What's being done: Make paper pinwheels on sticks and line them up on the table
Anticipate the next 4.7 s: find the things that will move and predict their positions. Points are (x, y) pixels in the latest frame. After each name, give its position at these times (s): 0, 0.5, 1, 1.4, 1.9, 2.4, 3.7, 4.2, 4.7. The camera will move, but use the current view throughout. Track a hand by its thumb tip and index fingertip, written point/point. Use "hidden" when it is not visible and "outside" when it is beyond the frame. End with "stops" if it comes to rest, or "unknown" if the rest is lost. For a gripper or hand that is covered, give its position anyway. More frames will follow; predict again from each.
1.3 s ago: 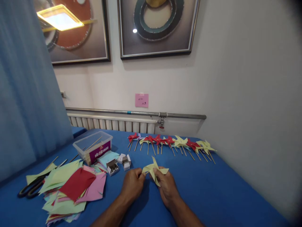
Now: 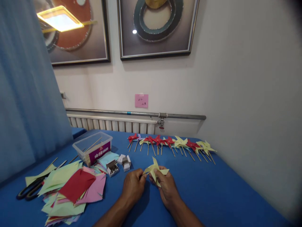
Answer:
yellow paper pinwheel on a stick: (155, 169) (162, 166) (159, 163) (156, 140) stops
yellow paper square folded into pinwheel: (60, 177) (60, 177) (60, 177) (60, 177) (60, 177) (60, 177) (65, 170) (66, 170) (75, 156)
left hand: (144, 175)/(141, 182) (140, 175)/(142, 179) (140, 177)/(142, 180) (147, 155)/(149, 158) (155, 158)/(156, 160) (134, 226)/(136, 226) (70, 184)/(70, 179) (62, 177)/(61, 177) (64, 165)/(69, 163)
right hand: (152, 167)/(156, 167) (160, 165)/(164, 165) (166, 161)/(167, 162) (165, 160)/(165, 167) (165, 162)/(162, 167) (160, 164)/(158, 170) (156, 169)/(157, 176) (156, 169)/(156, 176) (151, 169)/(151, 174)

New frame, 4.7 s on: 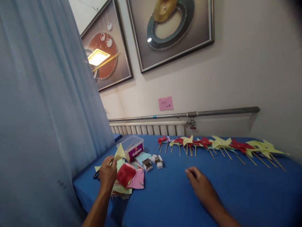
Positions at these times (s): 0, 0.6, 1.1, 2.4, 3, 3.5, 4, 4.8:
yellow paper square folded into pinwheel: (120, 154) (190, 168) (182, 169) (185, 173) (181, 173) (175, 170) (178, 172) (181, 173)
left hand: (115, 159)/(117, 159) (183, 167)/(184, 170) (176, 163)/(175, 167) (179, 169)/(183, 172) (182, 171)/(176, 173) (175, 167)/(170, 168) (179, 171)/(174, 172) (182, 167)/(177, 172)
right hand: (183, 168)/(184, 173) (187, 163)/(186, 165) (183, 166)/(181, 166) (182, 167)/(180, 170) (179, 169)/(179, 171) (180, 173)/(175, 163) (179, 170)/(181, 172) (180, 170)/(182, 164)

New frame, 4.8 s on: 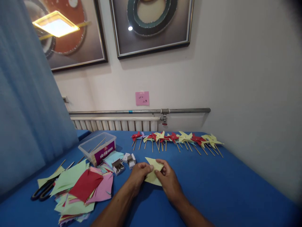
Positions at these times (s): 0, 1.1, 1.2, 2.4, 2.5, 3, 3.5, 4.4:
left hand: (155, 166)/(150, 171) (154, 171)/(149, 173) (154, 172)/(149, 173) (156, 171)/(149, 173) (155, 171)/(149, 173) (155, 170)/(150, 172) (154, 171)/(150, 172) (157, 172)/(151, 173)
right hand: (153, 168)/(155, 161) (156, 164)/(154, 168) (156, 165)/(155, 168) (154, 166)/(153, 170) (156, 164)/(154, 171) (153, 166)/(150, 169) (155, 165)/(150, 170) (155, 166)/(155, 168)

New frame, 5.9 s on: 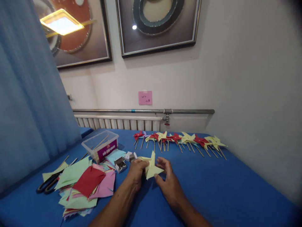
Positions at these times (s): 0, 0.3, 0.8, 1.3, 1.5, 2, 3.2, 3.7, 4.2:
yellow paper square folded into pinwheel: (152, 167) (152, 164) (155, 167) stops
left hand: (150, 162)/(148, 163) (152, 163)/(149, 164) (157, 167)/(153, 168) (155, 167)/(151, 170) (158, 170)/(154, 170) (158, 170)/(153, 171) (157, 169)/(153, 170) (124, 161)/(124, 164) (121, 162)/(120, 163)
right hand: (155, 173)/(157, 158) (154, 169)/(153, 172) (156, 166)/(159, 172) unknown

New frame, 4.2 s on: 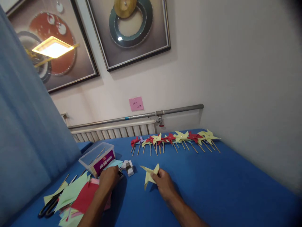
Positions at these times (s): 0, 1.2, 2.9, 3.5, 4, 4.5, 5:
left hand: (117, 173)/(117, 174) (120, 174)/(120, 176) (146, 171)/(146, 169) (145, 175)/(148, 175) (146, 172)/(147, 177) (146, 169)/(146, 171) (149, 173)/(150, 176)
right hand: (149, 172)/(149, 173) (149, 172)/(148, 171) (152, 169)/(151, 168) (150, 170)/(151, 170) (149, 171)/(150, 170) (152, 168)/(153, 168) (149, 170)/(149, 169)

